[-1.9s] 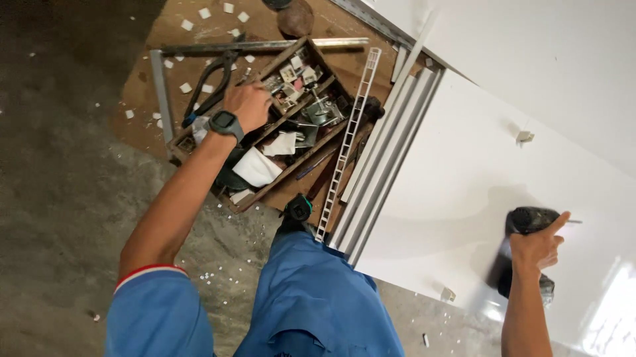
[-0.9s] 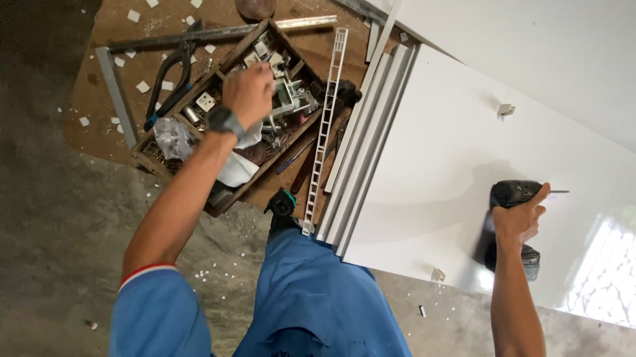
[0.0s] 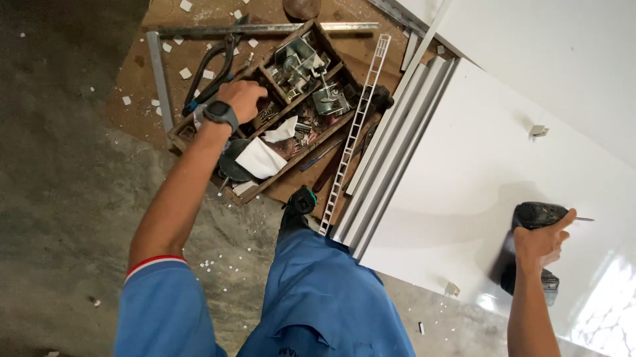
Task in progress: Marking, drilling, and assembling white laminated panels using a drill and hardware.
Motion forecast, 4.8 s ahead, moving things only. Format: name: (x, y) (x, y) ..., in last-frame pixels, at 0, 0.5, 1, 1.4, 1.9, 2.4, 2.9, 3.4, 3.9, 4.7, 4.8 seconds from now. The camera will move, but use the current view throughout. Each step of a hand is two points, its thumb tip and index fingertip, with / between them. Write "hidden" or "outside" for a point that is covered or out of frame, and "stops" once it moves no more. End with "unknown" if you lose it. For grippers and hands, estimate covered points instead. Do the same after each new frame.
black cordless drill: (532, 241) (532, 241) (534, 241) (535, 241) (534, 242) (501, 273) (473, 305) (469, 291) (552, 279) (522, 234) (521, 234)
small metal screw: hidden hidden hidden hidden hidden hidden (417, 190) (439, 198) (509, 210) (585, 223) (583, 223)
left hand: (253, 104)/(265, 96) (249, 117)/(261, 102) (264, 103)/(261, 98) (271, 93)/(259, 83) (261, 83)/(263, 86) (371, 139)/(383, 145) (412, 177)/(411, 183) (441, 193)/(443, 192) (281, 83)/(279, 78) (257, 61)/(265, 58) (277, 64)/(278, 69)
right hand: (521, 233)/(576, 211) (519, 235)/(576, 211) (521, 233)/(577, 213) (523, 227)/(582, 210) (524, 230)/(582, 211) (488, 262)/(530, 227) (447, 308)/(494, 254) (459, 301)/(488, 243) (528, 265)/(629, 263) (506, 218)/(577, 207) (510, 223)/(576, 207)

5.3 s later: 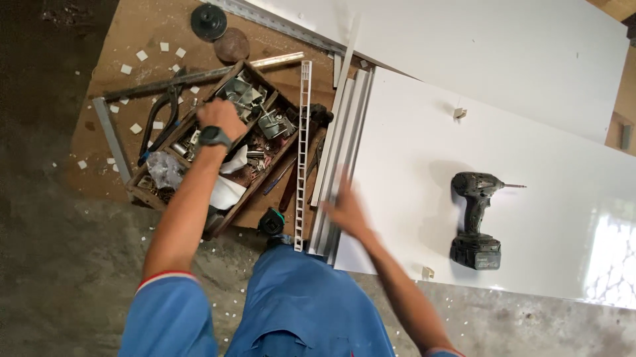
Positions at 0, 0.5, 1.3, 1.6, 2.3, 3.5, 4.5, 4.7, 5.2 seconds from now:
black cordless drill: (476, 211) (476, 211) (461, 207) (459, 208) (622, 246) outside stops
white slotted plastic strip: (302, 156) (302, 173) outside outside outside outside outside outside outside
small white plastic bracket: (206, 126) (210, 138) hidden hidden hidden hidden outside outside outside
small metal screw: (521, 186) (521, 186) (518, 190) (513, 188) outside outside hidden hidden hidden
left hand: (238, 125)/(229, 126) (198, 126)/(213, 135) (464, 213)/(436, 207) (459, 213)/(438, 210) (623, 260)/(605, 258) outside outside outside outside
right hand: (319, 203)/(345, 163) (301, 200)/(307, 184) outside outside outside outside outside outside outside

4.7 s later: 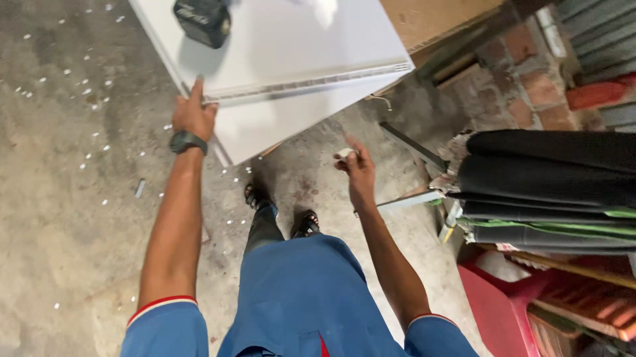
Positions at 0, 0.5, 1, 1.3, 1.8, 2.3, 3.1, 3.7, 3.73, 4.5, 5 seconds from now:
white slotted plastic strip: (310, 84) (317, 109) (317, 113) (320, 112) (320, 113) (320, 113) (324, 110) (322, 114) (322, 114) (324, 112) (328, 110)
small white plastic bracket: (344, 154) (316, 149) (247, 151) (248, 151) stops
small white plastic bracket: hidden hidden hidden hidden hidden hidden (420, 86) (394, 77) (394, 76) (385, 75) (385, 75)
left hand: (215, 108)/(197, 79) (234, 154)/(223, 144) (246, 161)/(234, 156) (246, 162)/(233, 153) (246, 161)/(233, 152) (270, 167)/(260, 154) (319, 118)/(329, 104) (322, 120)/(336, 106) (322, 120)/(336, 106) (321, 119)/(335, 106) (268, 154)/(244, 159)
right hand: (350, 155)/(347, 145) (317, 150)/(315, 143) (256, 151)/(247, 144) (262, 145)/(251, 143) (274, 134)/(264, 112) (322, 191)/(318, 172) (423, 75)/(426, 62) (408, 71)/(401, 60) (408, 70)/(400, 61) (407, 73)/(400, 53) (410, 74)/(411, 47)

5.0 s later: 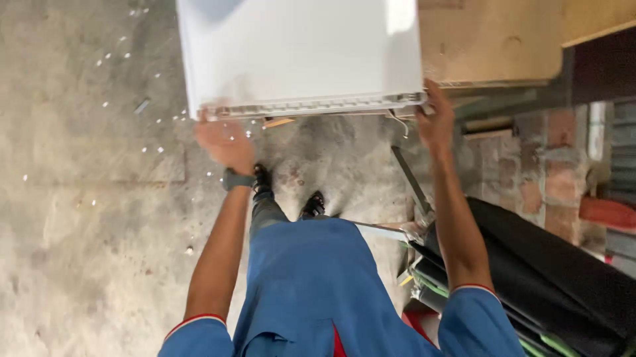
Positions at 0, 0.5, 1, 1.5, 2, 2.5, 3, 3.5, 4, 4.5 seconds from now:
white slotted plastic strip: (313, 105) (309, 106) (308, 107) (305, 107) (307, 108) (309, 107) (307, 107) (297, 106) (286, 98) (278, 92)
left hand: (232, 121)/(203, 115) (199, 112)/(195, 109) (199, 112)/(196, 105) (200, 113)/(198, 101) (210, 121)/(207, 103) (215, 121)/(212, 104) (214, 121)/(212, 107) (209, 120)/(212, 103) (208, 116)/(211, 100) (203, 113)/(207, 96)
right hand: (417, 107)/(427, 80) (417, 103)/(421, 87) (418, 102)/(421, 85) (418, 101)/(419, 87) (416, 100)/(418, 87) (418, 101)/(419, 87) (420, 101)/(421, 86) (376, 51)/(410, 5) unknown

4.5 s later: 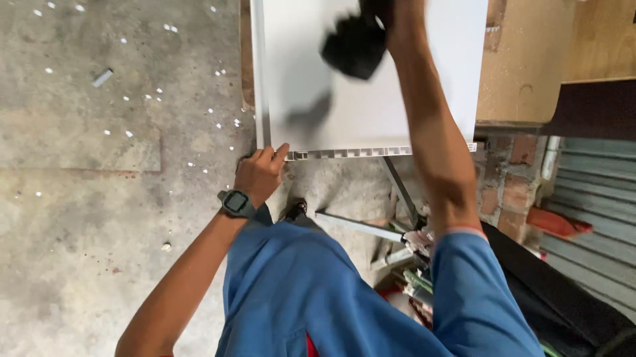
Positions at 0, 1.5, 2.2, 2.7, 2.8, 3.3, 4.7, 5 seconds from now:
black cordless drill: (363, 35) (353, 218) (357, 211) (357, 197) (359, 197) (357, 195) (354, 190) (352, 190)
white slotted plastic strip: (370, 153) (371, 159) (374, 161) (381, 160) stops
right hand: (401, 0)/outside (325, 212)/(325, 196) (329, 207)/(327, 194) (332, 203)/(330, 183) stops

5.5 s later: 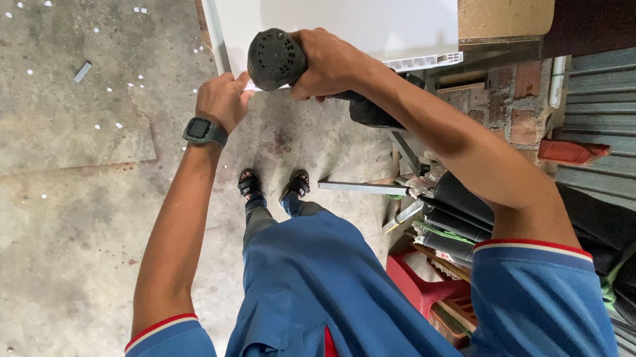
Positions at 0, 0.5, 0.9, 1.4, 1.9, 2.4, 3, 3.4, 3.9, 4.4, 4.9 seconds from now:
black cordless drill: (313, 79) (313, 77) (314, 79) (312, 80) (317, 66) (389, 16) outside outside outside outside outside
white slotted plastic strip: (355, 71) (354, 70) (355, 70) (354, 73) (349, 72) (345, 59) (345, 59) hidden hidden hidden hidden
left hand: (249, 93)/(247, 71) (248, 91)/(246, 74) (250, 91)/(246, 74) (249, 91)/(246, 74) (247, 92)/(247, 74) (238, 95)/(235, 54) outside outside unknown
right hand: (297, 94)/(287, 69) (299, 92)/(291, 70) (300, 92)/(291, 71) (297, 93)/(287, 73) (305, 87)/(293, 67) (363, 5)/outside outside outside outside outside outside

